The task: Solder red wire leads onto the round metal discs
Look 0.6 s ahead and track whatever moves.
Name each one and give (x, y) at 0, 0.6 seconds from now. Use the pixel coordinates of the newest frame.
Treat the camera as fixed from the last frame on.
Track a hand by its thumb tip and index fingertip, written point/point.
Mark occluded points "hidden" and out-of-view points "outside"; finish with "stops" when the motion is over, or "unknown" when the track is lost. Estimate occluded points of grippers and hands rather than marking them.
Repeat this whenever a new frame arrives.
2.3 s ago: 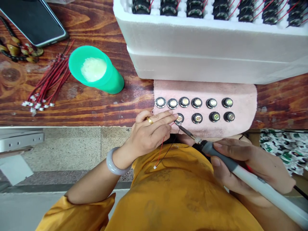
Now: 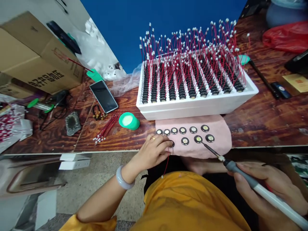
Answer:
red and black wire lead with white plug: (168, 163) (174, 169)

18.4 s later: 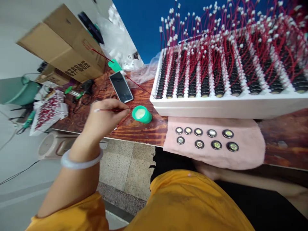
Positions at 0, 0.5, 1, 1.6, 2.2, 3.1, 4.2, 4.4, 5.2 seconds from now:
grey and white soldering iron: hidden hidden (289, 173) (252, 170) (250, 170) (247, 176) (232, 167) (232, 167) (235, 169)
red and black wire lead with white plug: (115, 110) (177, 171) (180, 169) (184, 166) (178, 163) (182, 165) stops
left hand: (130, 111)/(129, 111) (179, 157)/(180, 161) (179, 157)/(178, 162) (182, 154)/(184, 156) (177, 152)/(178, 157) (182, 152)/(182, 154) stops

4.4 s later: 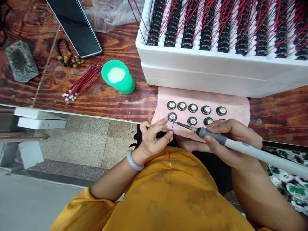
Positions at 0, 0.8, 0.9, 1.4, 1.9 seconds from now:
grey and white soldering iron: (236, 145) (237, 147) (240, 150) (247, 155) (253, 160)
left hand: (170, 132)/(172, 134) (170, 132)/(171, 135) (171, 132)/(171, 135) (171, 132)/(172, 134) (163, 135)/(169, 133)
right hand: (203, 138)/(210, 133) (206, 142)/(214, 134) (209, 145)/(218, 138) (216, 147)/(225, 142) (219, 150)/(230, 143)

